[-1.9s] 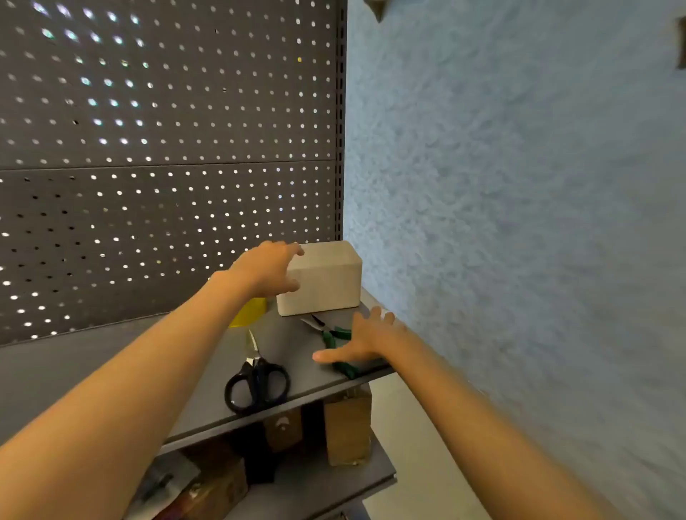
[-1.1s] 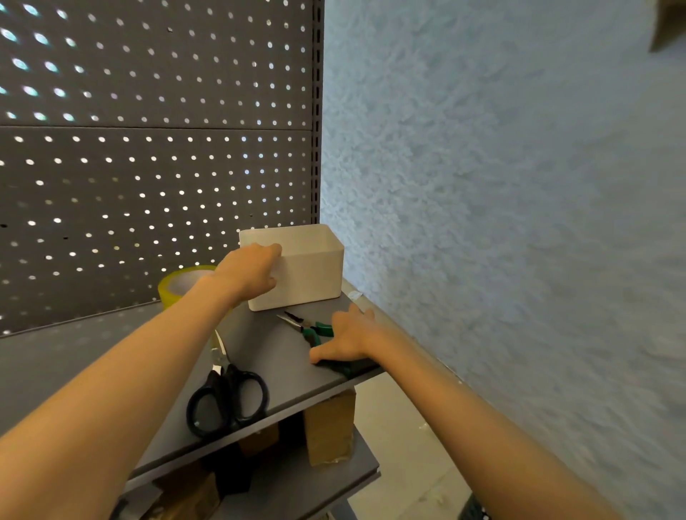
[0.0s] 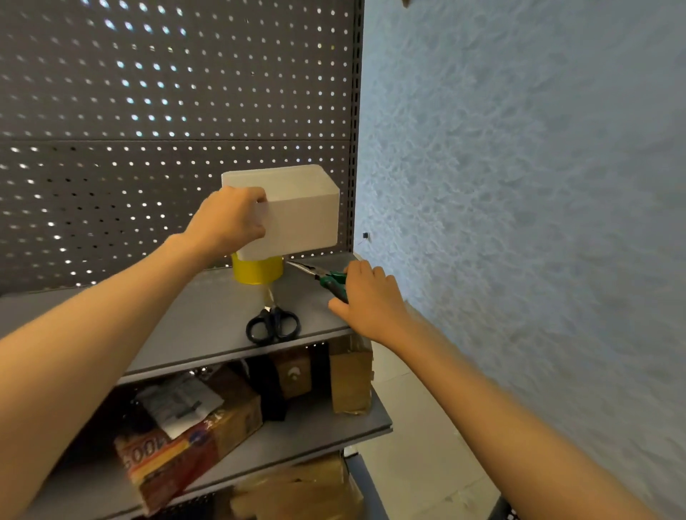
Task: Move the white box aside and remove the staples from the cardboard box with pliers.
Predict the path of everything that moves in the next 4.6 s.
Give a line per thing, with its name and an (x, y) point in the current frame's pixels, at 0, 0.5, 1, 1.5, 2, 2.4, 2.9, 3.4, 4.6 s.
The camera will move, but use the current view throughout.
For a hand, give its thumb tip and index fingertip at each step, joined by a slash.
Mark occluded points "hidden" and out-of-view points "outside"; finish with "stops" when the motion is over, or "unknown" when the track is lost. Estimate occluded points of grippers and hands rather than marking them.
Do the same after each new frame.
white plastic box: (284, 210) (114, 264) outside hidden hidden hidden outside outside outside
green-handled pliers: (328, 279) (195, 328) outside outside outside outside outside outside outside
left hand: (257, 224)/(260, 206) (68, 291)/(72, 260) outside unknown
right hand: (328, 294)/(346, 270) (201, 343)/(216, 302) outside outside outside outside outside outside outside

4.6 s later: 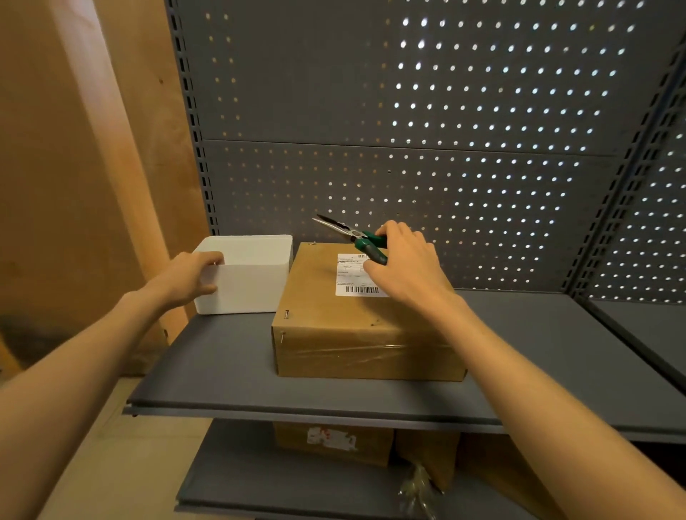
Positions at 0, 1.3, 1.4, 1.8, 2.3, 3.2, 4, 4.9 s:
green-handled pliers: (361, 239) (358, 265) (352, 275) (352, 303) (350, 311) (351, 305) (352, 270) (314, 247)
thin metal staple pin: (287, 314) (287, 314) (287, 314) (287, 314) (287, 314) (306, 314) (306, 271) hidden
left hand: (215, 285)/(217, 276) (280, 270)/(290, 268) (291, 286)/(290, 280) (322, 330)/(310, 307) (323, 330)/(312, 307) (324, 330)/(314, 309) (320, 324)/(315, 319) (311, 322)/(315, 319)
right hand: (365, 258)/(374, 235) (362, 281)/(363, 257) (358, 289)/(357, 269) (366, 315)/(360, 293) (366, 322)/(364, 304) (371, 314)/(372, 308) (362, 288)/(368, 280) (323, 263)/(335, 242)

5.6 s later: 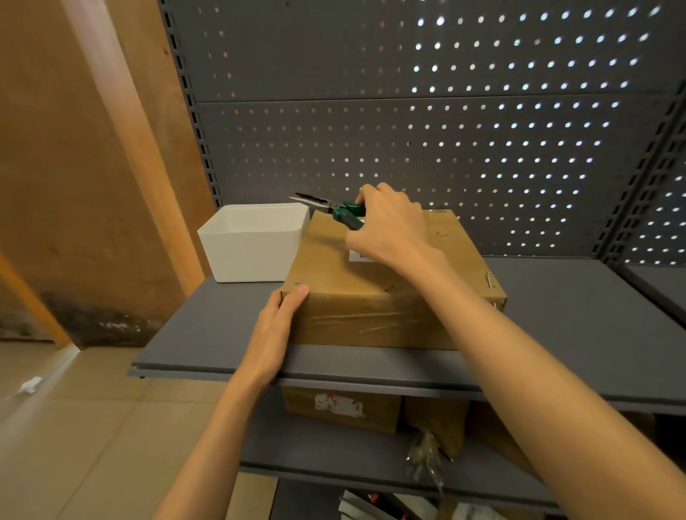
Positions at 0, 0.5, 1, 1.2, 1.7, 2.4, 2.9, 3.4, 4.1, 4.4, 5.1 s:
green-handled pliers: (338, 210) (370, 227) (455, 244) (489, 248) (519, 264) (531, 281) (544, 284) (540, 283) (531, 281) (529, 279) (523, 256)
thin metal staple pin: (489, 280) (489, 280) (489, 280) (489, 280) (489, 280) (489, 280) (489, 280) (485, 282) (477, 277) (475, 277) (472, 252)
left hand: (306, 286)/(312, 284) (303, 288)/(295, 270) (384, 301)/(361, 260) (433, 310)/(415, 281) (487, 301)/(465, 283) (492, 298)/(470, 283) (499, 296)/(469, 281) (499, 298)/(479, 273) (487, 298)/(475, 272) (501, 300)/(483, 273) (499, 298)/(480, 273)
right hand: (348, 231)/(358, 206) (376, 250)/(389, 222) (453, 268)/(472, 245) (487, 274)/(508, 250) (535, 291)/(530, 264) (553, 305)/(536, 278) (570, 305)/(555, 296) (565, 307)/(558, 306) (555, 304)/(545, 300) (551, 305)/(541, 301) (543, 285)/(541, 284)

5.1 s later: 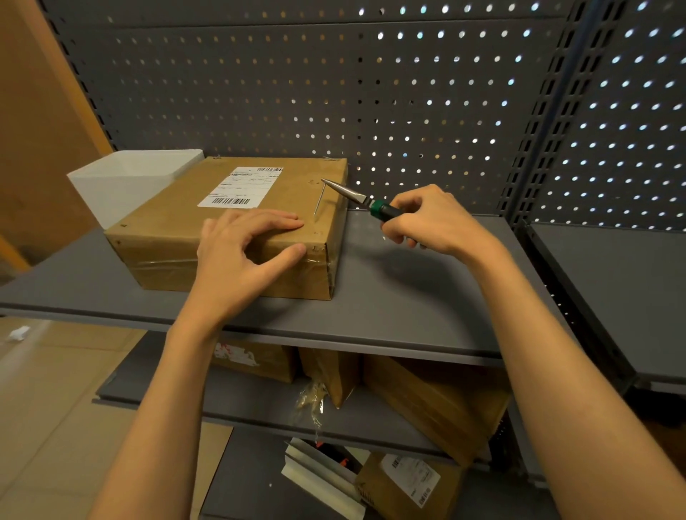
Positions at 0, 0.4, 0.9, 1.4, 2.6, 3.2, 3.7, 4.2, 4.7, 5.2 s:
green-handled pliers: (372, 204) (359, 184) (288, 142) (190, 133) (253, 145) (264, 163) (262, 163) (262, 161) (262, 159) (269, 149)
thin metal staple pin: (319, 198) (306, 176) (232, 134) (150, 140) hidden hidden hidden hidden hidden hidden
thin metal staple pin: hidden hidden hidden (177, 142) (177, 142) (177, 142) (177, 142) (180, 139) (177, 137) (174, 128)
left hand: (303, 242)/(304, 217) (304, 241)/(304, 219) (205, 198)/(199, 195) (143, 189)/(140, 186) (206, 184)/(199, 178) (242, 169)/(231, 164) (237, 168)/(240, 175) stops
right hand: (390, 235)/(390, 234) (371, 212)/(372, 204) (301, 169)/(299, 153) (210, 148)/(219, 144) (253, 163)/(276, 152) (257, 175)/(286, 169) (255, 167)/(277, 167) (253, 168)/(270, 170) (257, 167)/(273, 171) (261, 158)/(277, 167)

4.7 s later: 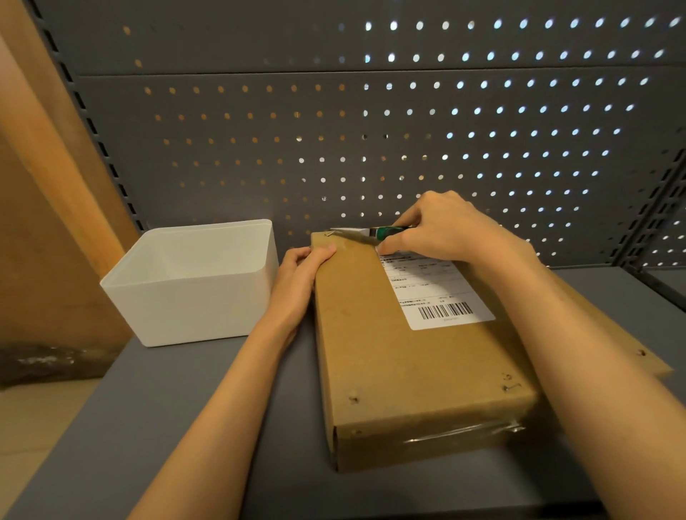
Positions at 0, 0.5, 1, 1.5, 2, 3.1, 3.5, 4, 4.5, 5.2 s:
green-handled pliers: (377, 233) (393, 222) (388, 208) (306, 211) (314, 217) (533, 225) (528, 232) (522, 232) (517, 231) (507, 233)
thin metal staple pin: (329, 233) (339, 224) (324, 207) (220, 217) hidden hidden hidden hidden hidden hidden
left hand: (331, 242)/(322, 244) (331, 242)/(323, 247) (332, 242)/(324, 246) (334, 239)/(333, 253) (331, 241)/(325, 249) (456, 237)/(424, 211) (472, 240)/(433, 231) stops
right hand: (375, 244)/(387, 246) (388, 235)/(399, 242) (383, 221)/(391, 230) (304, 225)/(327, 230) (315, 234)/(341, 233) (539, 246)/(556, 208) (536, 249)/(548, 210) (543, 244)/(537, 214) (542, 239)/(531, 214) (531, 243)/(516, 216)

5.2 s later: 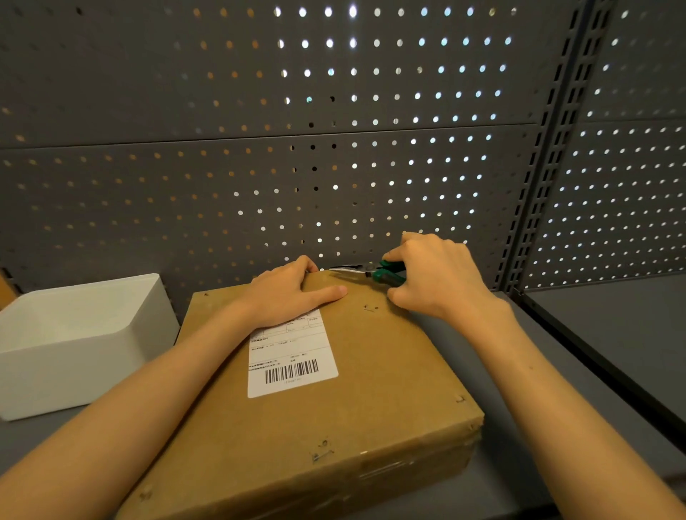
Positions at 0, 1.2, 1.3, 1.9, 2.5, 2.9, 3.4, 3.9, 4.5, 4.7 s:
green-handled pliers: (376, 272) (226, 236) (198, 241) (116, 283) (176, 259) (246, 302) (337, 332) (353, 342) (408, 415) (417, 423)
left hand: (344, 284)/(322, 276) (260, 294)/(244, 277) (245, 294)/(234, 280) (218, 299)/(214, 277) (225, 299)/(222, 280) (222, 314)/(211, 282) (257, 411)/(266, 329) (288, 395)/(268, 352) (288, 414)/(262, 361) (296, 464)/(278, 381)
right hand: (394, 281)/(384, 256) (249, 252)/(232, 233) (221, 255)/(199, 234) (143, 287)/(139, 266) (183, 279)/(183, 248) (255, 331)/(237, 295) (349, 361)/(316, 328) (366, 376)/(326, 327) (421, 461)/(370, 385) (429, 469)/(379, 390)

